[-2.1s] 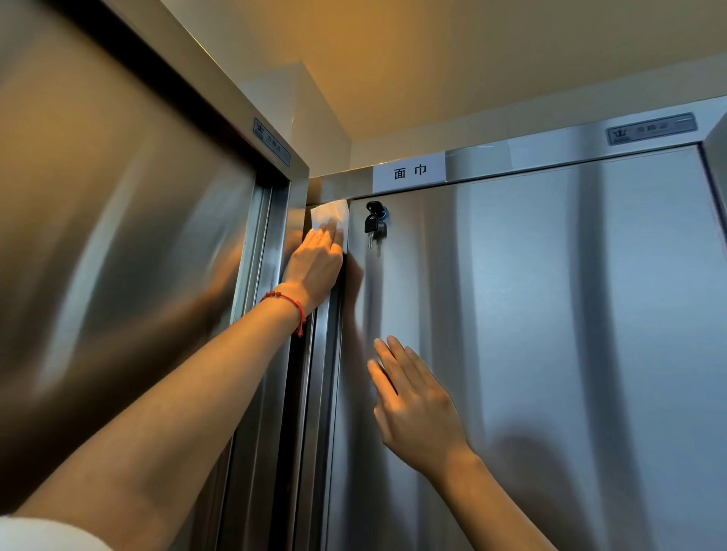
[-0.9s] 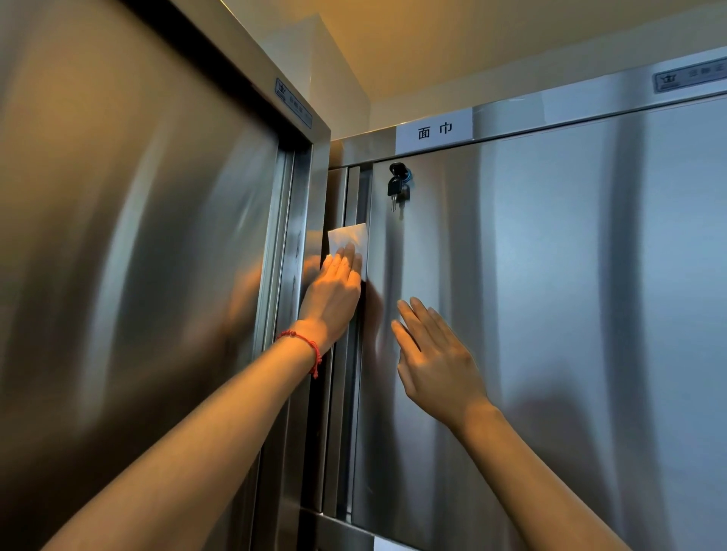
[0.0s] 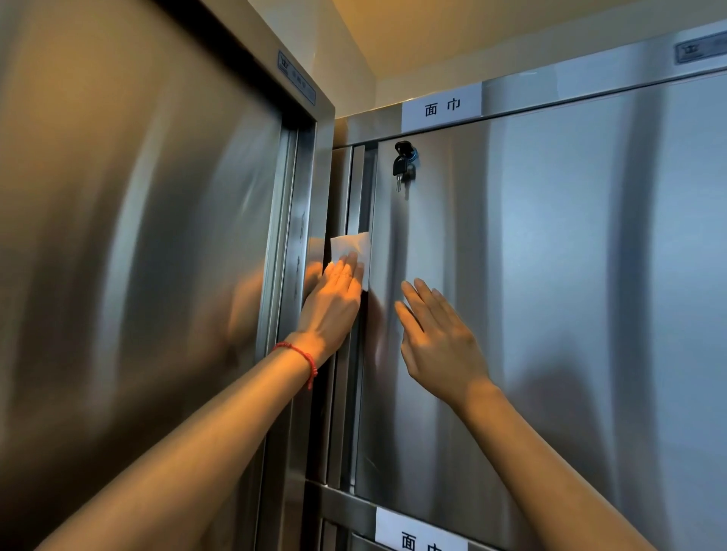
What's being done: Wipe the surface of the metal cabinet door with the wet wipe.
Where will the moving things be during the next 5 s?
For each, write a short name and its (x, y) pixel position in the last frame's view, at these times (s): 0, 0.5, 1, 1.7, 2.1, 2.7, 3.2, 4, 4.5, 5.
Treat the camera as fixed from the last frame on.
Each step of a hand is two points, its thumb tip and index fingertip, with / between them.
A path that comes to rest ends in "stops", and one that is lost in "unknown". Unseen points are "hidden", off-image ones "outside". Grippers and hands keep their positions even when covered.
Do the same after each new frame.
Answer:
white wet wipe: (351, 255) (350, 264) (349, 272) (349, 281) (348, 285) (349, 286) (347, 316) (345, 339) (345, 341) (346, 348)
left hand: (340, 300)/(352, 270) (343, 303)/(354, 271) (339, 321)/(352, 286) (338, 333)/(350, 297) (336, 337)/(349, 299) (330, 338)/(345, 299) (337, 359)/(353, 326) (329, 386)/(346, 347) (322, 391)/(341, 350) (322, 399)/(342, 360)

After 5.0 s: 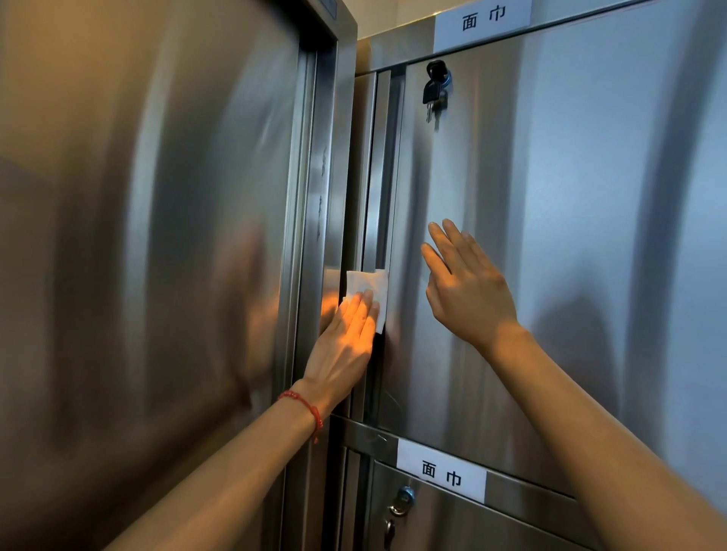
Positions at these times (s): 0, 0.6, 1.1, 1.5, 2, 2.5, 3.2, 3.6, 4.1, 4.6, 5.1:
white wet wipe: (368, 293) (367, 294) (367, 300) (366, 308) (365, 310) (364, 319) (362, 348) (363, 349) (363, 337) (361, 365) (359, 391)
left hand: (345, 342)/(364, 305) (356, 329)/(363, 305) (343, 354)/(361, 312) (341, 357)/(362, 318) (345, 345)/(364, 319) (341, 370)/(362, 328) (337, 399)/(356, 354) (341, 404)/(360, 359) (344, 393)/(363, 348) (340, 426)/(359, 380) (337, 452)/(359, 399)

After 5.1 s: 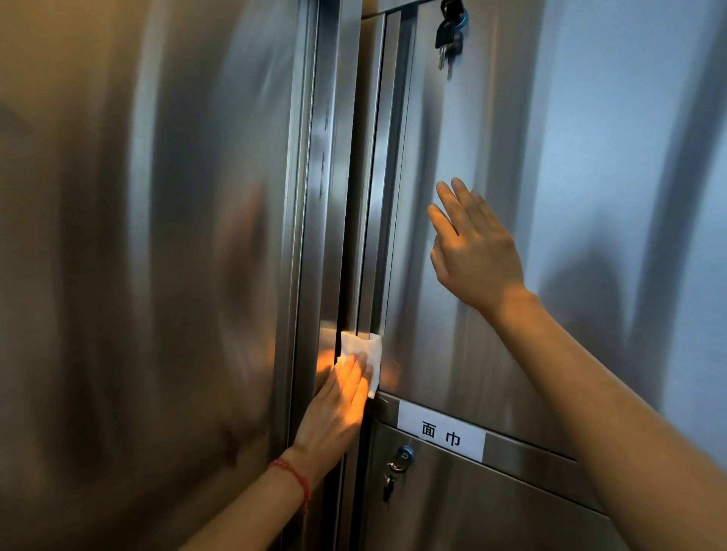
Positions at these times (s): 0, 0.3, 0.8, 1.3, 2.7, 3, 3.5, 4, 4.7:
white wet wipe: (361, 356) (361, 352) (362, 349) (361, 361) (373, 226) (375, 208) (372, 246) (368, 294) (370, 313)
left hand: (340, 413)/(361, 362) (342, 415)/(362, 367) (343, 408)/(362, 362) (338, 419)/(361, 372) (368, 263)/(368, 243) (357, 263)/(371, 222) (353, 290)/(371, 265) (351, 336)/(367, 305) (361, 347)/(373, 328)
right hand: (441, 234)/(441, 203) (441, 234)/(440, 203) (441, 232)/(441, 203) (440, 231)/(440, 204) (440, 240)/(440, 205) (439, 241)/(441, 205) (439, 241)/(439, 207) (439, 251)/(438, 216) (430, 299)/(419, 275)

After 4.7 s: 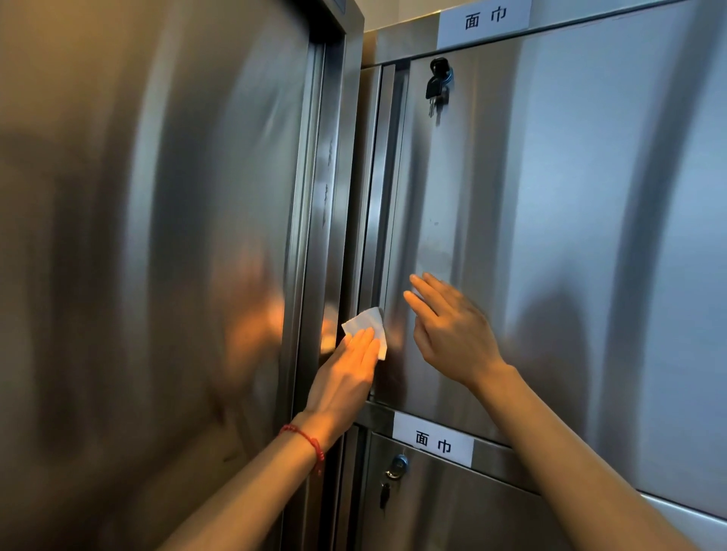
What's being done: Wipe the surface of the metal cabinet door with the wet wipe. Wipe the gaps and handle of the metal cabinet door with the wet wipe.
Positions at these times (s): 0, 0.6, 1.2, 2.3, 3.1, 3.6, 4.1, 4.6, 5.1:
white wet wipe: (367, 329) (361, 356) (370, 411) outside hidden hidden hidden hidden hidden
left hand: (359, 361)/(370, 343) (336, 375)/(354, 350) (347, 441)/(358, 405) unknown
right hand: (422, 317)/(412, 294) (402, 395)/(395, 355) (406, 451)/(401, 415) unknown

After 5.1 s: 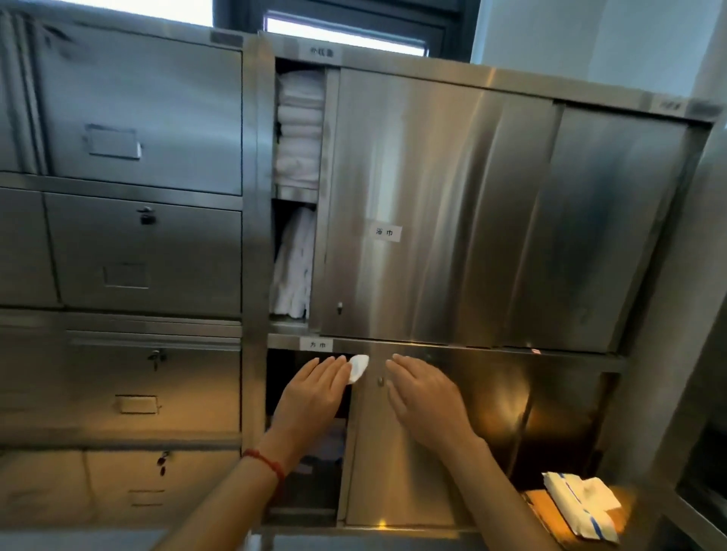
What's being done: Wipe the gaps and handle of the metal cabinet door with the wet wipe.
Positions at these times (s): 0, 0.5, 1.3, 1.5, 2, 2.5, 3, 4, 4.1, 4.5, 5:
white wet wipe: (357, 367) (279, 357) (85, 313) (49, 302) (31, 279) (23, 253) (15, 239) (5, 227) (10, 227) (22, 222) (34, 208)
left hand: (333, 411)/(345, 372) (258, 402)/(268, 364) (61, 356)/(70, 320) (23, 342)/(33, 308) (10, 314)/(16, 283) (6, 286)/(10, 257) outside/(0, 239) outside/(5, 224) (1, 234)/(7, 223) (21, 238)/(18, 220) (16, 212)/(22, 202)
right hand: (386, 382)/(385, 366) (306, 365)/(303, 355) (97, 318)/(100, 314) (60, 308)/(64, 305) (43, 289)/(45, 282) (37, 265)/(37, 255) (27, 257)/(23, 237) outside/(4, 227) (3, 233)/(5, 226) (20, 226)/(20, 220) (37, 212)/(37, 204)

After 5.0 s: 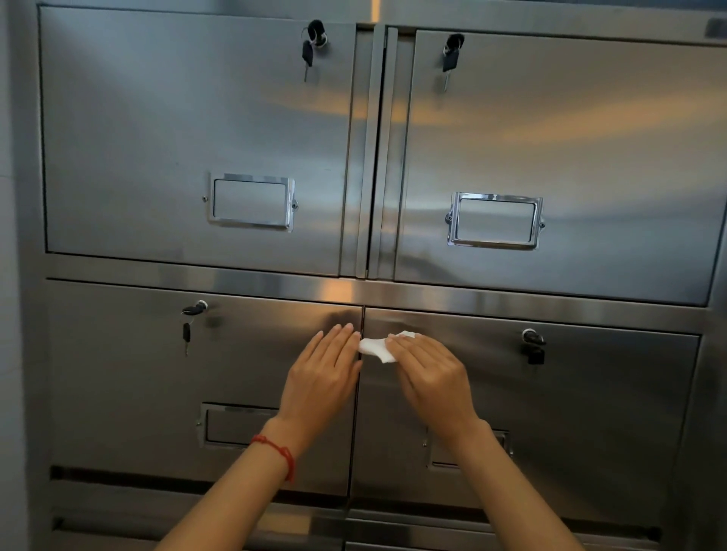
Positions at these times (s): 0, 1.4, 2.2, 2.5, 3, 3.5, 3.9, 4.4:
white wet wipe: (386, 347) (393, 239) (394, 174) (390, 151) (395, 169) (395, 165) (395, 167) (397, 160)
left hand: (357, 355)/(353, 332) (362, 244)/(361, 224) (362, 197)/(360, 175) (363, 173)/(357, 149) (367, 174)/(362, 146) (366, 175)/(360, 144) (362, 177)/(348, 139) (363, 177)/(348, 140)
right hand: (394, 355)/(389, 338) (404, 245)/(403, 229) (399, 184)/(401, 165) (393, 158)/(398, 140) (399, 174)/(391, 161) (386, 176)/(388, 159) (391, 181)/(386, 162) (391, 177)/(386, 155)

